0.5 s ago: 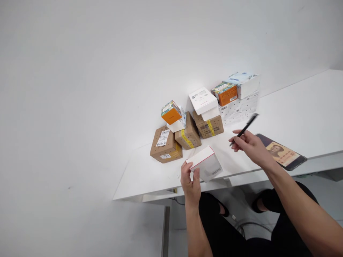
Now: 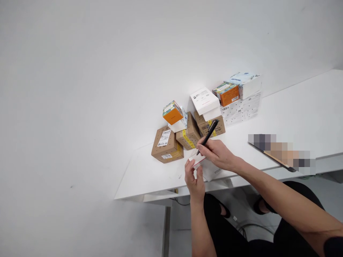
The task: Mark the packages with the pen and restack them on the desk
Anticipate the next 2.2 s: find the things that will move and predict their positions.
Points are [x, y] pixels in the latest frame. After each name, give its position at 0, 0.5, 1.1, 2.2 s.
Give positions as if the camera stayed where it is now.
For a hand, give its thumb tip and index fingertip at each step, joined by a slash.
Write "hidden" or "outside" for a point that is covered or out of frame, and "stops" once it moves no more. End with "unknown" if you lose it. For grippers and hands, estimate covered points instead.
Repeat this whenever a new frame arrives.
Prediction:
black pen: [207, 137] [200, 140] [201, 139] [231, 150]
right hand: [198, 146]/[198, 150] [195, 149]/[197, 153] [195, 148]/[197, 152] [250, 150]/[255, 144]

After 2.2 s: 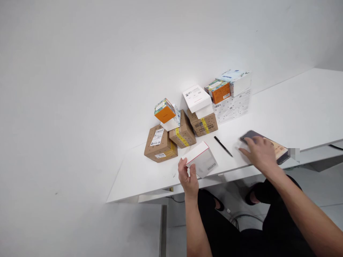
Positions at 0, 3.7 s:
flat white box with red trim: [199, 161] [155, 171]
left hand: [192, 166]/[185, 160] [151, 190]/[144, 180]
right hand: [241, 146]/[246, 140] [251, 147]/[254, 138]

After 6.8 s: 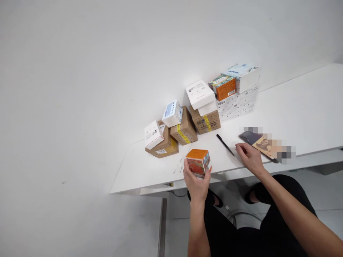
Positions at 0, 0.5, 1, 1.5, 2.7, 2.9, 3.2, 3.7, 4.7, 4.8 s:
small orange and green box: [198, 162] [202, 161] [200, 160] [196, 160] [202, 160] [202, 160] stops
left hand: [207, 170]/[185, 159] [208, 171]/[188, 163] [207, 170]/[186, 164] [202, 163]/[185, 157] [208, 175]/[204, 166] [207, 175]/[204, 166] [205, 175]/[204, 167] [205, 172]/[205, 165] [200, 172]/[193, 166] [197, 173]/[194, 167]
right hand: [237, 147]/[236, 148] [238, 147]/[236, 148] [237, 147]/[236, 149] [237, 147]/[236, 149] [239, 147]/[237, 149] [227, 156]/[224, 154] [212, 159]/[210, 158] [217, 161]/[214, 160] [226, 147]/[228, 151] [223, 149]/[226, 153]

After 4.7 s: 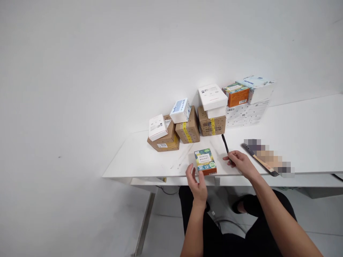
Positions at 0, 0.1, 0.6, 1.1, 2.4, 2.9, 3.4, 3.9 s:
black pen: [227, 148] [225, 147] [223, 153] [244, 143] [215, 151] [211, 150] [223, 143] [229, 146]
left hand: [199, 171]/[193, 164] [196, 172]/[193, 166] [214, 171]/[212, 162] [212, 171]/[210, 166] [214, 168]/[214, 164] stops
right hand: [228, 152]/[228, 157] [225, 153]/[227, 158] [223, 160]/[225, 164] [238, 149]/[237, 152] [215, 151]/[217, 156] [214, 151]/[216, 156] [225, 148]/[228, 152] [238, 152]/[241, 148]

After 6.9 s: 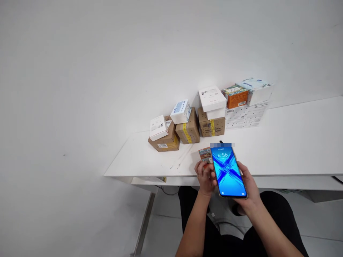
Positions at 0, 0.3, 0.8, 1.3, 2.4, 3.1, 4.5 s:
smartphone with picture case: [228, 171] [265, 159] [270, 156] stops
small orange and green box: hidden [209, 158] [205, 156] [151, 125] [159, 116] stops
small white and blue tissue pack: [181, 111] [181, 111] [181, 111] [181, 111] [183, 109] [206, 158] [199, 162]
right hand: [233, 162]/[217, 161] [266, 153]/[259, 149] [255, 155]/[263, 151] [248, 150]/[246, 151] [248, 150]/[245, 153] stops

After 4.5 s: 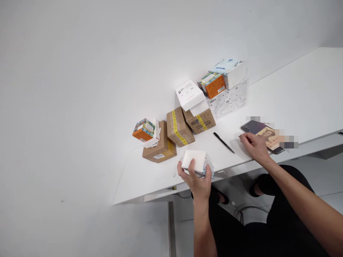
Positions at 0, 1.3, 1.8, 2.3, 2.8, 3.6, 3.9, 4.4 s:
black pen: [224, 143] [224, 143] [224, 143] [224, 143] [224, 143] [222, 142] [238, 129] [208, 133]
small white and blue tissue pack: [197, 164] [197, 160] [192, 162] [191, 163] [194, 163] [204, 157] stops
left hand: [205, 167]/[194, 161] [199, 172]/[185, 168] [201, 174]/[181, 170] [194, 174]/[171, 172] [196, 166]/[178, 161] [211, 166]/[200, 156] [211, 163]/[207, 153] [212, 163]/[205, 155]
right hand: [242, 137]/[242, 141] [242, 137]/[242, 141] [242, 137]/[241, 140] [242, 137]/[241, 140] [242, 137]/[241, 141] [227, 147]/[230, 148] [231, 131]/[236, 135] [200, 141]/[200, 145]

